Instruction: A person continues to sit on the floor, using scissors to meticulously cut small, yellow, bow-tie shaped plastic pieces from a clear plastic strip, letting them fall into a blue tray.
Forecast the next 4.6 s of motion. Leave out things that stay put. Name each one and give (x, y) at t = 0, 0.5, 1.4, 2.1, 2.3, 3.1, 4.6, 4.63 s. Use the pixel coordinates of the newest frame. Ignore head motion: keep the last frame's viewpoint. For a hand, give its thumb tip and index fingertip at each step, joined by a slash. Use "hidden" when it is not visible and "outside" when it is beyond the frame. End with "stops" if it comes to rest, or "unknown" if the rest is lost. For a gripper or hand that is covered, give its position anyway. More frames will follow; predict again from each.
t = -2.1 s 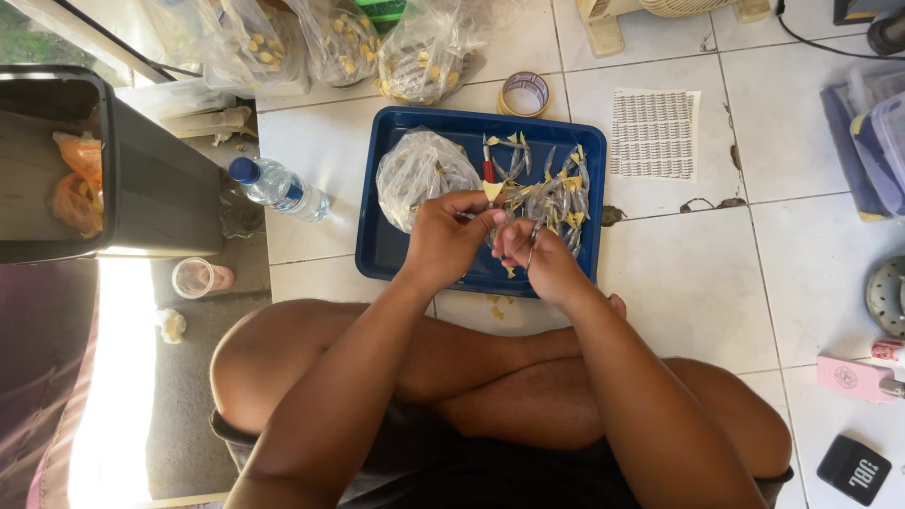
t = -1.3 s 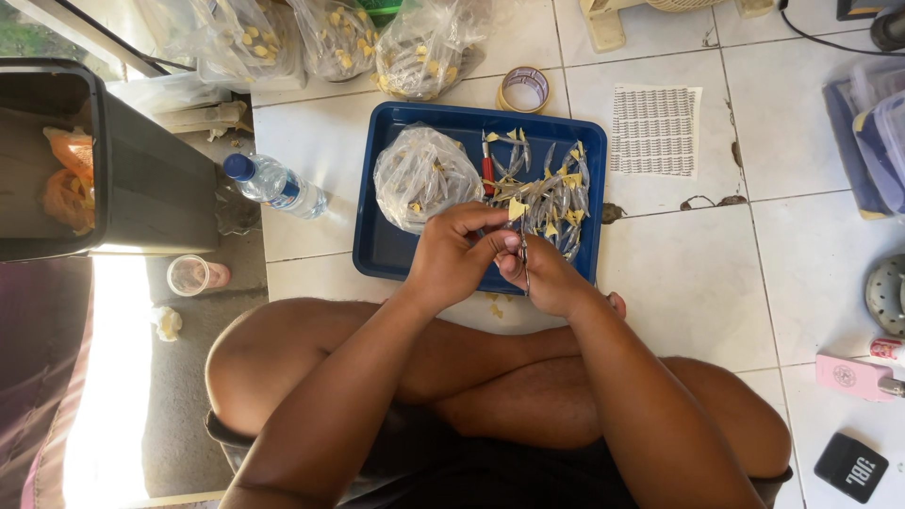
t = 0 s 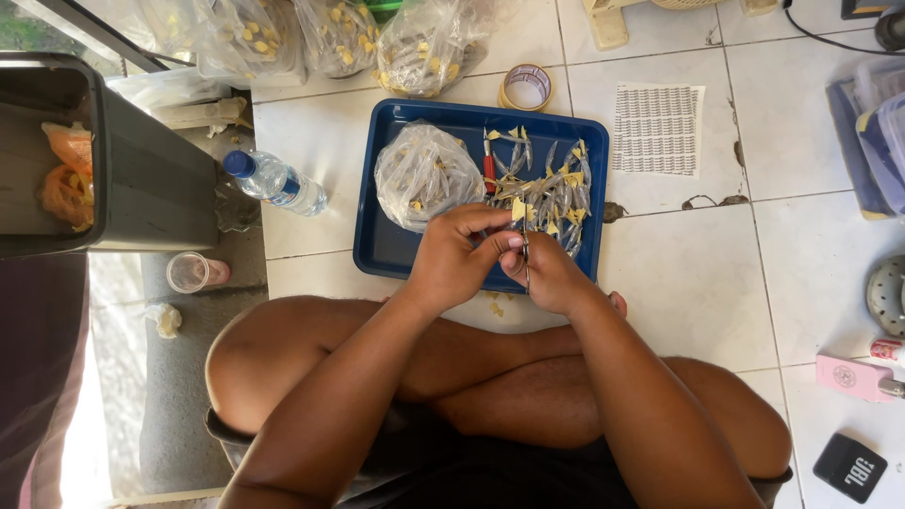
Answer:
small metal scissors: (526, 247) (526, 246) (522, 249) (515, 253) (514, 255) (509, 267) (567, 249) (567, 249)
clear plastic strip with yellow tip: (516, 213) (515, 214) (508, 214) (500, 219) (497, 221) (489, 230) (508, 227) (508, 226)
left hand: (522, 236)/(520, 215) (517, 234)/(515, 213) (501, 220)/(509, 207) (493, 216)/(500, 211) (492, 217)/(496, 215) (491, 223)/(491, 224) (509, 230)/(510, 224) (509, 230)/(510, 223)
right hand: (507, 252)/(515, 273) (507, 252)/(518, 277) (498, 257)/(521, 285) (493, 264)/(524, 293) (491, 266)/(524, 295) (495, 264)/(530, 302) (518, 222)/(518, 229) (519, 222)/(519, 228)

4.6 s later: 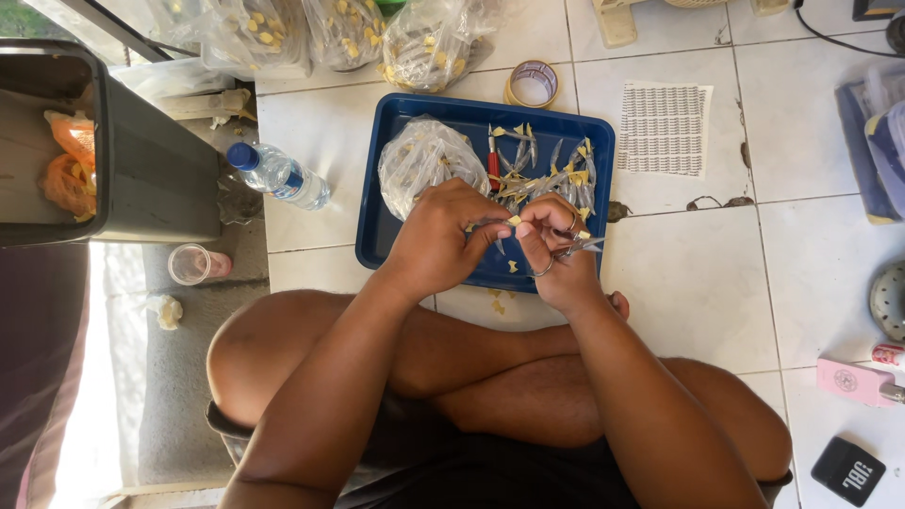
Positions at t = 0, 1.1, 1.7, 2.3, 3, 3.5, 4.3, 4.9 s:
small metal scissors: (571, 247) (567, 218) (545, 243) (560, 238) (542, 248) stops
clear plastic strip with yellow tip: hidden hidden hidden (515, 229) (520, 203) (529, 213) stops
left hand: (513, 227)/(514, 220) (440, 201)/(448, 177) (451, 202)/(454, 186) (521, 232)/(528, 226) (521, 223)/(521, 204) (527, 231)/(529, 210) stops
right hand: (523, 219)/(523, 225) (550, 219)/(557, 233) (571, 254)/(567, 255) (534, 219)/(526, 216) (521, 258)/(526, 279) (520, 254)/(527, 277) (511, 252)/(527, 274) (511, 259)/(531, 276)

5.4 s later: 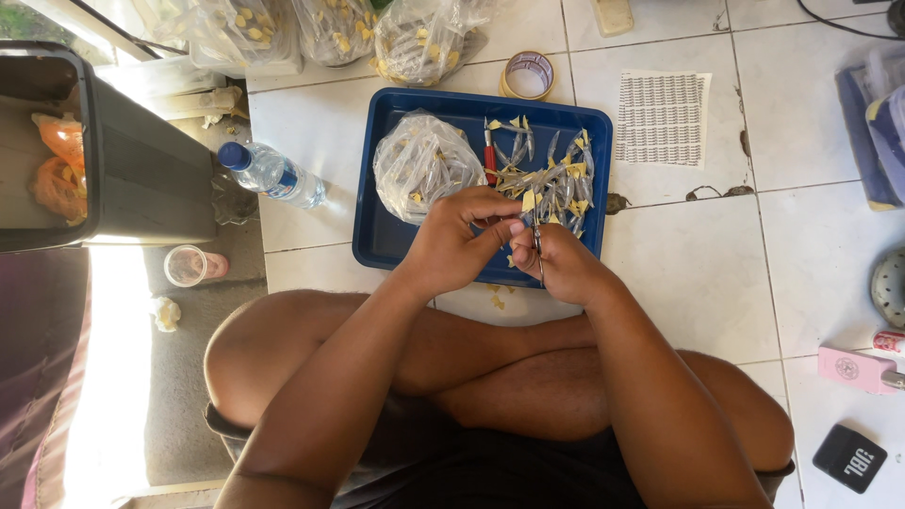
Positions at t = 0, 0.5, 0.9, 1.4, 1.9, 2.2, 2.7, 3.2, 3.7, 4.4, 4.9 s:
small metal scissors: (537, 239) (535, 239) (531, 241) (525, 243) (520, 250) (514, 252) (518, 259) (520, 261) (532, 242) (558, 241) (560, 235)
clear plastic strip with yellow tip: (527, 206) (521, 206) (518, 206) (508, 209) (500, 217) (497, 223) (499, 232) (502, 237) (498, 230) (500, 228) (500, 219)
left hand: (522, 222)/(528, 202) (513, 219)/(521, 204) (502, 211)/(514, 202) (495, 203)/(505, 195) (492, 208)/(498, 201) (491, 213)/(496, 209) (496, 222)/(500, 220) (500, 222)/(504, 222) (494, 218)/(498, 216) (501, 220)/(502, 218) (493, 216)/(497, 210)
right hand: (512, 244)/(528, 270) (513, 246)/(525, 274) (507, 246)/(526, 279) (504, 250)/(525, 285) (491, 255)/(527, 290) (490, 255)/(529, 293) (487, 281)/(517, 298) (490, 291)/(521, 298) (489, 259)/(506, 271) (514, 219)/(511, 222) (514, 218)/(515, 220)

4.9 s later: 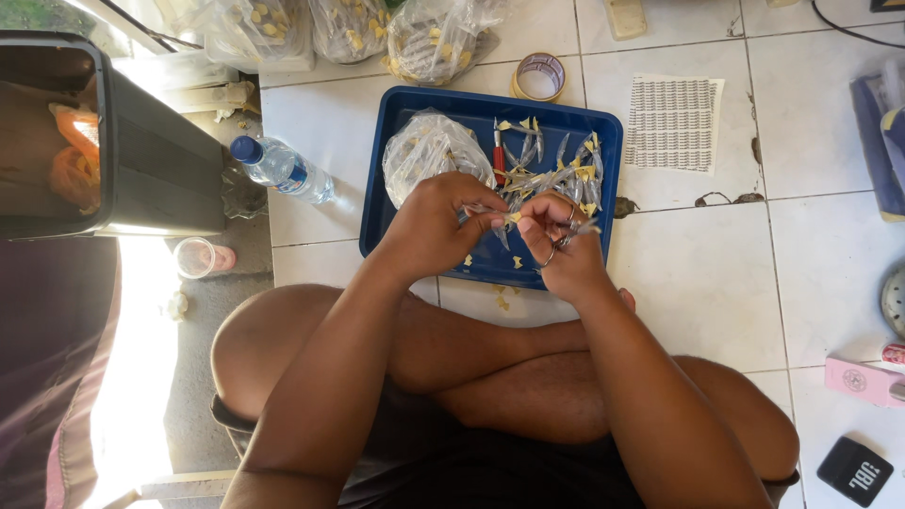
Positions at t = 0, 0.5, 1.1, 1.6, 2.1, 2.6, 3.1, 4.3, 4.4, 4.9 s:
small metal scissors: (568, 236) (502, 258) (506, 251) (526, 242) (584, 206) (538, 230) (601, 224) (537, 245) stops
clear plastic strip with yellow tip: hidden hidden hidden hidden (486, 185) (514, 185) (529, 205) stops
left hand: (502, 215)/(507, 209) (453, 186)/(459, 181) (462, 186)/(454, 172) (460, 187)/(458, 174) (490, 199)/(496, 161) (518, 211)/(510, 189) (530, 225)/(526, 202) stops
right hand: (523, 219)/(524, 220) (493, 269)/(502, 250) (500, 269)/(515, 253) (514, 264)/(516, 264) (539, 225)/(513, 205) (504, 239)/(512, 255) (539, 216)/(538, 199) (503, 255)/(509, 274) (503, 260)/(511, 277) (512, 265)/(519, 275)

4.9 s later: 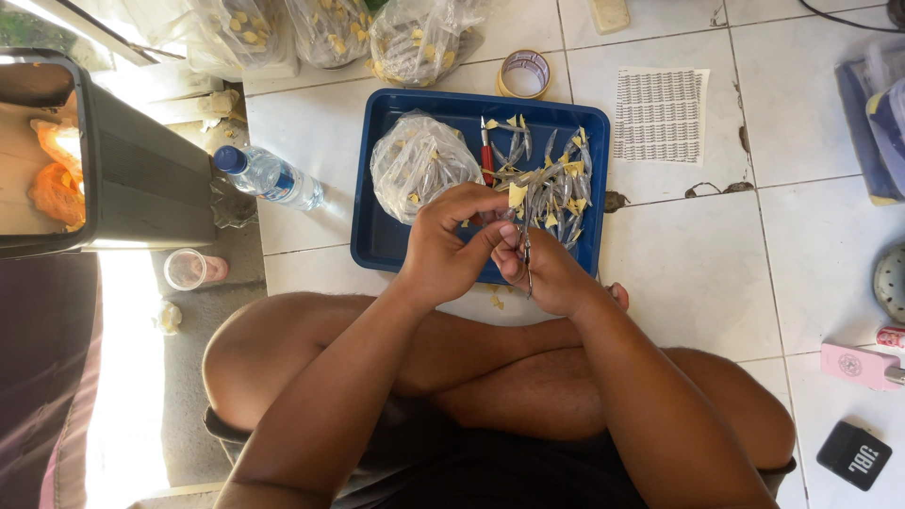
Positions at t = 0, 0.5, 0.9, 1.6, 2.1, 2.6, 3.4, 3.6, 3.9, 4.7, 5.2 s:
small metal scissors: (526, 245) (527, 245) (531, 244) (529, 242) (530, 243) (529, 242) (523, 248) (519, 250) (515, 252) (510, 261) (514, 264)
clear plastic strip with yellow tip: (515, 201) (522, 206) (523, 208) (520, 207) (517, 207) (513, 208) (502, 211) (497, 213) (491, 218) (491, 232) (493, 237)
left hand: (513, 224)/(514, 202) (519, 227)/(519, 206) (520, 229)/(523, 207) (516, 226)/(519, 203) (508, 222)/(515, 200) (501, 219)/(513, 200) (488, 208)/(501, 200) (484, 207)/(496, 204) (484, 207)/(490, 212) (485, 215)/(481, 233) (493, 226)/(485, 236)
right hand: (501, 265)/(510, 274) (500, 264)/(510, 275) (501, 259)/(513, 271) (501, 250)/(523, 266) (505, 254)/(519, 272) (503, 252)/(519, 274) (503, 259)/(526, 284) (499, 265)/(526, 288) (496, 269)/(525, 294) (482, 280)/(516, 304) (484, 294)/(519, 304)

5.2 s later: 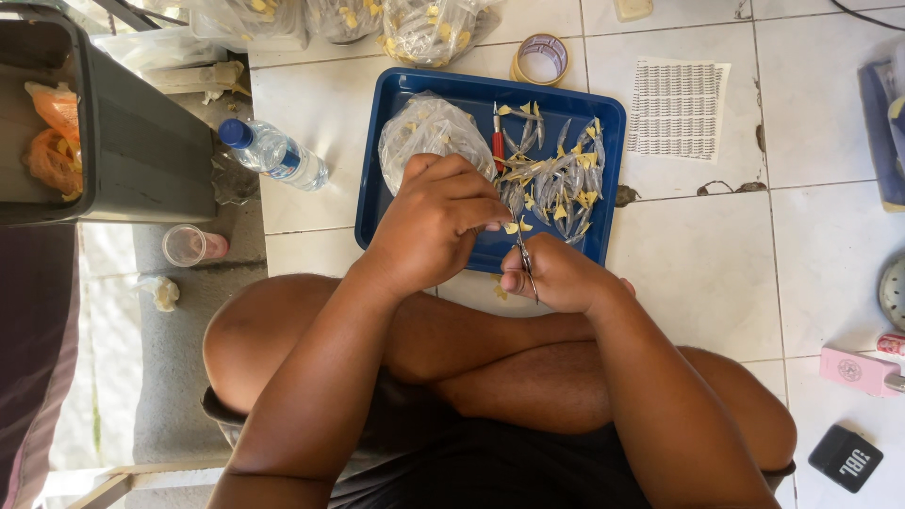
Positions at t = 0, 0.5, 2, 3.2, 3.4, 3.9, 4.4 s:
small metal scissors: (525, 254) (530, 246) (563, 205) (549, 214) (561, 199) (580, 196) (590, 196)
clear plastic strip with yellow tip: hidden hidden hidden (489, 195) (517, 218) (525, 205) (531, 199)
left hand: (509, 214)/(501, 225) (502, 213)/(496, 222) (447, 168)/(451, 153) (482, 192)/(488, 178) (513, 231)/(517, 208) (528, 223)/(530, 203) (529, 210)/(540, 201)
right hand: (492, 284)/(527, 295) (488, 246)/(494, 256) (534, 206)/(537, 206) (529, 229)/(528, 227) (523, 210)/(522, 206) (529, 196)/(532, 188) (540, 195)/(541, 187)

